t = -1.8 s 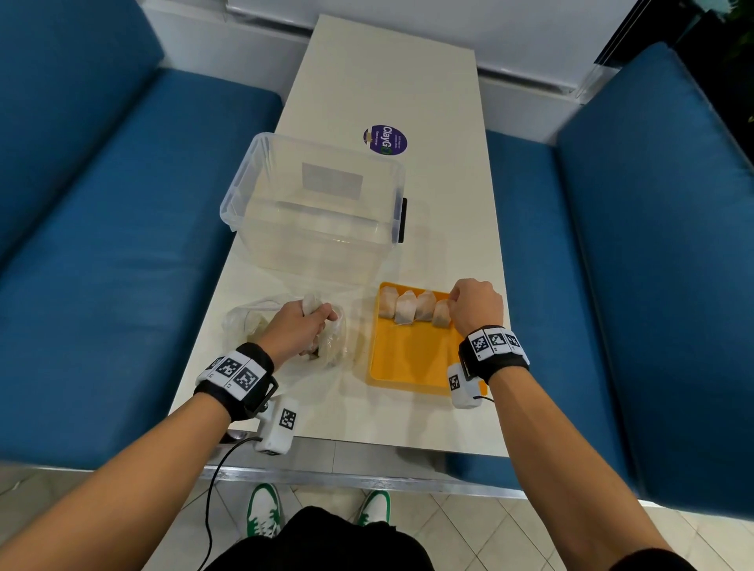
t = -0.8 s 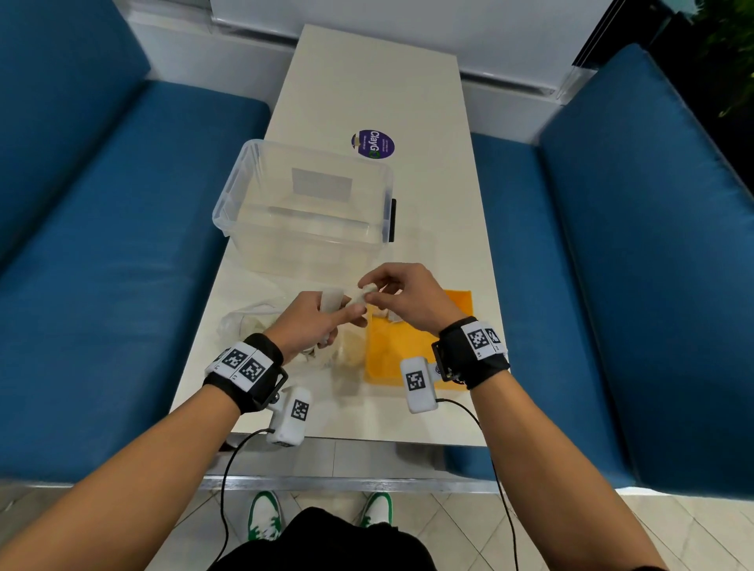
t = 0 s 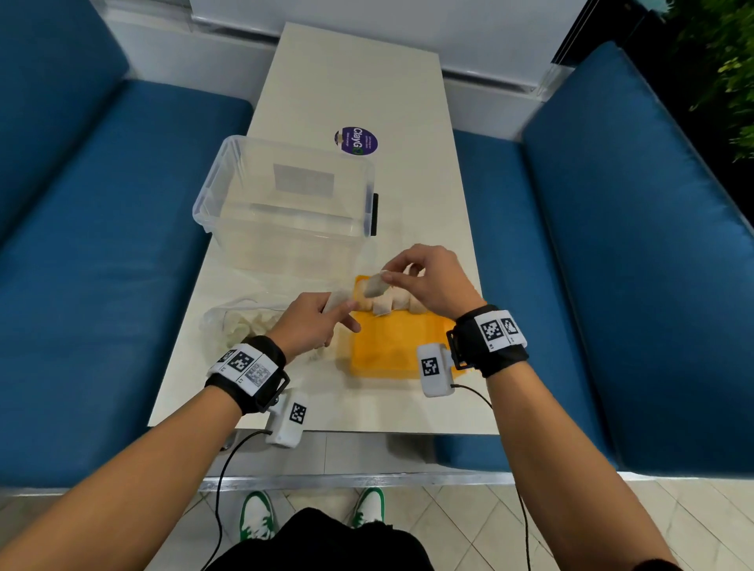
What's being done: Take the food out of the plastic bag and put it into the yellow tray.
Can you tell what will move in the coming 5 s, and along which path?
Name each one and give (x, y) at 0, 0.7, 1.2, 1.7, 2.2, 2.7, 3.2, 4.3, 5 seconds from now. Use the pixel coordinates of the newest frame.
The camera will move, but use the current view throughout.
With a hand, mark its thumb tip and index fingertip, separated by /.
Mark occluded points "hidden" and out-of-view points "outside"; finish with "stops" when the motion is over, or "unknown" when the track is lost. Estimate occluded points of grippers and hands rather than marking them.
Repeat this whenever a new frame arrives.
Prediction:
pale food pouch: (376, 285) (436, 308) (436, 300) stops
pale food pouch: (337, 300) (325, 299) (325, 295) (322, 292) (342, 301) (340, 292) (341, 294) (338, 296) (365, 312)
left hand: (353, 297)/(359, 308) (336, 295)/(346, 306) (335, 293)/(345, 306) (326, 303)/(337, 305) (353, 298)/(358, 310) (335, 297)/(334, 305) (336, 289)/(331, 284) (340, 311)/(334, 298) (313, 304)/(317, 308)
right hand: (386, 273)/(387, 273) (440, 293)/(442, 295) (439, 284)/(442, 285) (428, 277)/(430, 278) (348, 285)/(349, 286) (360, 288)/(360, 283) (347, 289)/(347, 289) (349, 284)/(348, 282) (365, 299)/(364, 301)

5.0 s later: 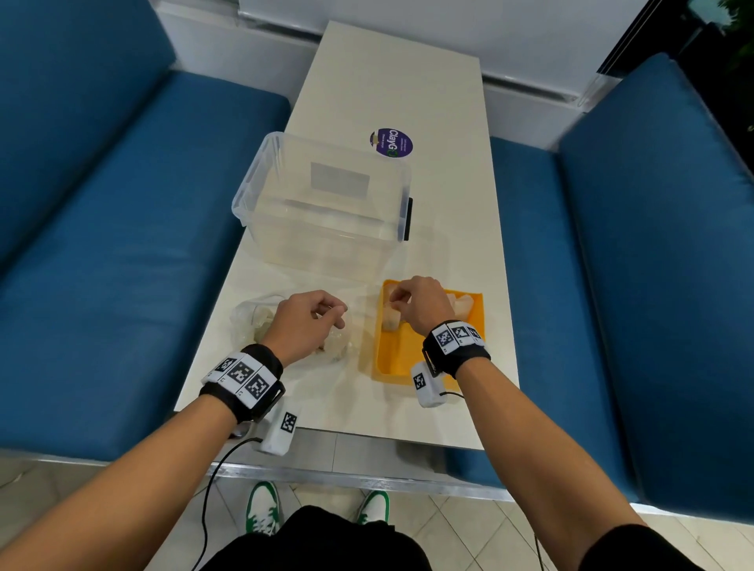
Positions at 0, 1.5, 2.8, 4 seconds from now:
pale food pouch: hidden hidden (325, 319) (352, 301)
left hand: (342, 306)/(345, 310) (336, 307)/(341, 312) (324, 312)/(335, 295) (349, 295)/(346, 281)
right hand: (392, 304)/(390, 305) (423, 288)/(423, 295) (401, 284)/(399, 282) (353, 291)/(356, 291)

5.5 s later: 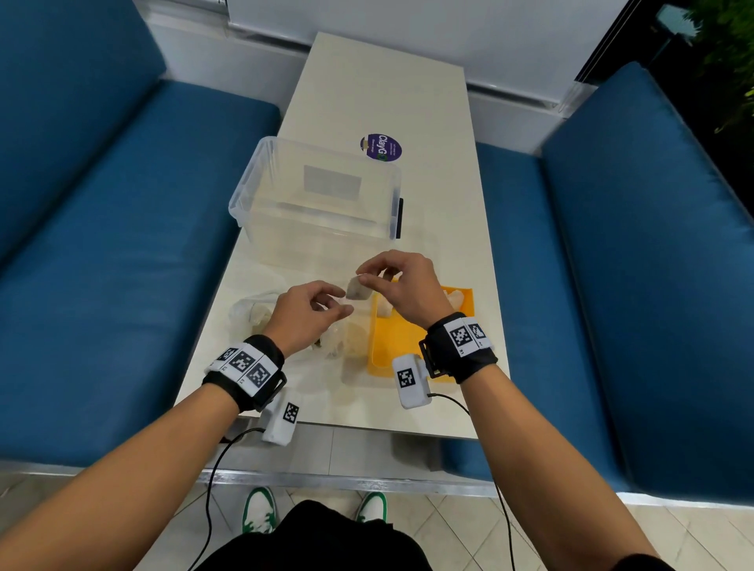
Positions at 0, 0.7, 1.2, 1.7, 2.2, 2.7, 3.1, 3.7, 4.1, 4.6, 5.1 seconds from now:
pale food pouch: (358, 288) (400, 315) (402, 305) stops
pale food pouch: hidden hidden hidden (322, 304) (344, 295) (341, 294) (345, 297) (419, 308) stops
left hand: (351, 305)/(344, 295) (319, 305)/(326, 301) (318, 303)/(325, 298) (327, 307)/(329, 286) (337, 296)/(333, 291) (348, 305)/(340, 285) (346, 308)/(347, 308) (327, 302)/(334, 302) (309, 305)/(316, 302) (305, 304)/(313, 302) (309, 342)/(300, 314)
right hand: (363, 276)/(362, 273) (407, 303)/(404, 303) (412, 290)/(406, 286) (385, 279)/(384, 278) (359, 295)/(363, 292) (355, 282)/(353, 281) (355, 284)/(355, 280) (429, 298)/(425, 298) (428, 301)/(425, 300) (433, 289)/(431, 286) (324, 314)/(327, 309)

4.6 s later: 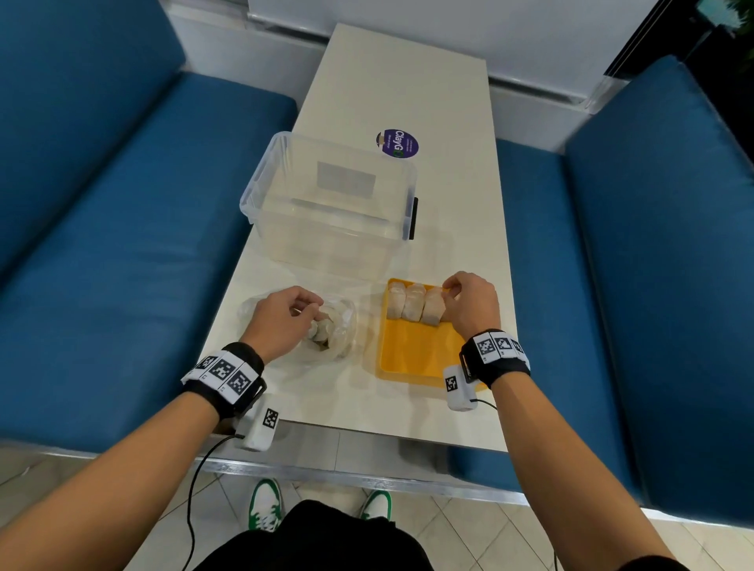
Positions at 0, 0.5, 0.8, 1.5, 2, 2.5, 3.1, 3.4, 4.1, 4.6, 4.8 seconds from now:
pale food pouch: hidden hidden hidden hidden (308, 316) (320, 313) (325, 317) (336, 310) (379, 273) (351, 297) (359, 305)
bunch of pale food pouches: (323, 330) (313, 326) (316, 329) (303, 311) (309, 295) (304, 317) (300, 328) (294, 322) (291, 316) (308, 314) (316, 317)
left hand: (313, 305)/(322, 304) (317, 343)/(309, 314) (319, 338)/(321, 320) (311, 303)/(308, 290) (303, 294)/(317, 282) (296, 312)/(313, 295) (294, 327)/(308, 310) (305, 287)/(303, 302) (307, 284)/(311, 297) (347, 307)/(339, 306) (353, 312)/(348, 306)
right hand: (445, 293)/(443, 290) (332, 315)/(336, 310) (328, 333)/(334, 320) (332, 324)/(333, 298) (321, 320)/(323, 322) (314, 318)/(319, 321) (321, 319)/(325, 321) (335, 306)/(335, 308) (377, 273)/(381, 270) (351, 288)/(356, 289) (368, 288)/(369, 289)

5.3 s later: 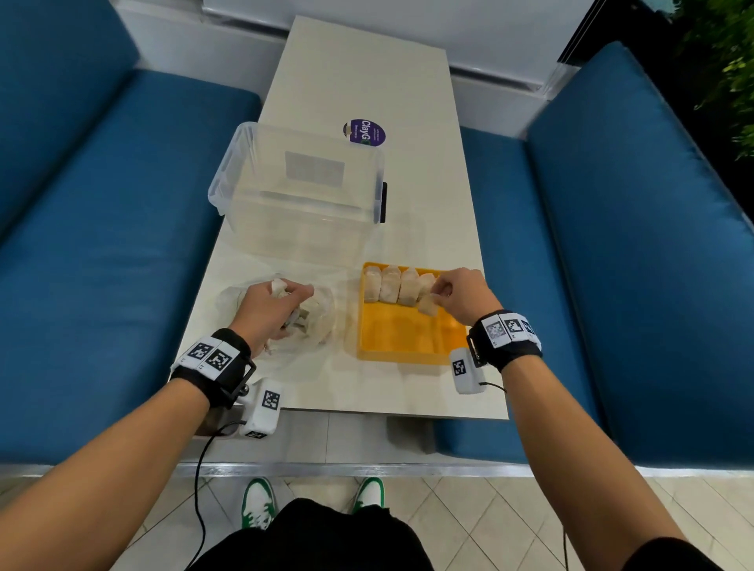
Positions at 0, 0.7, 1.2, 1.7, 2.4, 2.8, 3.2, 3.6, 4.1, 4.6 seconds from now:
pale food pouch: hidden hidden hidden hidden hidden (277, 278) (277, 278) (286, 271) (299, 262) (320, 264)
bunch of pale food pouches: (290, 306) (276, 303) (272, 303) (272, 304) (270, 303) (269, 309) (266, 311) (268, 316) (259, 295) (298, 287)
left hand: (310, 287)/(307, 293) (295, 289)/(294, 295) (292, 289)/(289, 294) (291, 290)/(289, 294) (289, 290)/(288, 295) (282, 297)/(284, 302) (274, 307)/(279, 299) (272, 313)/(278, 311) (280, 274)/(278, 283) (325, 273)/(320, 279)
right hand: (436, 293)/(434, 294) (439, 281)/(432, 282) (440, 283)/(436, 284) (445, 287)/(445, 291) (441, 300)/(441, 292) (375, 260)/(378, 266) (295, 261)/(267, 265) (288, 274)/(277, 280) (297, 261)/(304, 257) (328, 261)/(337, 257)

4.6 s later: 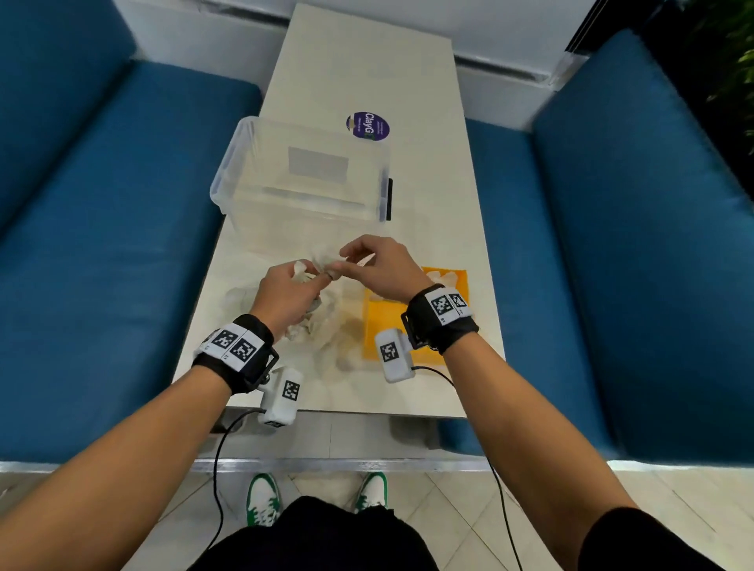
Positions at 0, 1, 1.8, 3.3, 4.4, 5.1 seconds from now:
pale food pouch: (326, 265) (336, 296) (360, 279) hidden (447, 298) hidden
pale food pouch: hidden hidden hidden (309, 288) (328, 280) (388, 291)
bunch of pale food pouches: (304, 288) (306, 302) (317, 300) (303, 305) (305, 298) (295, 296)
left hand: (331, 274)/(325, 279) (321, 293)/(324, 294) (348, 289)/(342, 292) (318, 300)/(322, 290) (327, 292)/(318, 293) (311, 283)/(303, 301)
right hand: (334, 262)/(343, 257) (346, 275)/(344, 278) (367, 263)/(367, 261) (405, 267)/(400, 263) (333, 264)/(332, 264) (389, 283)/(388, 282)

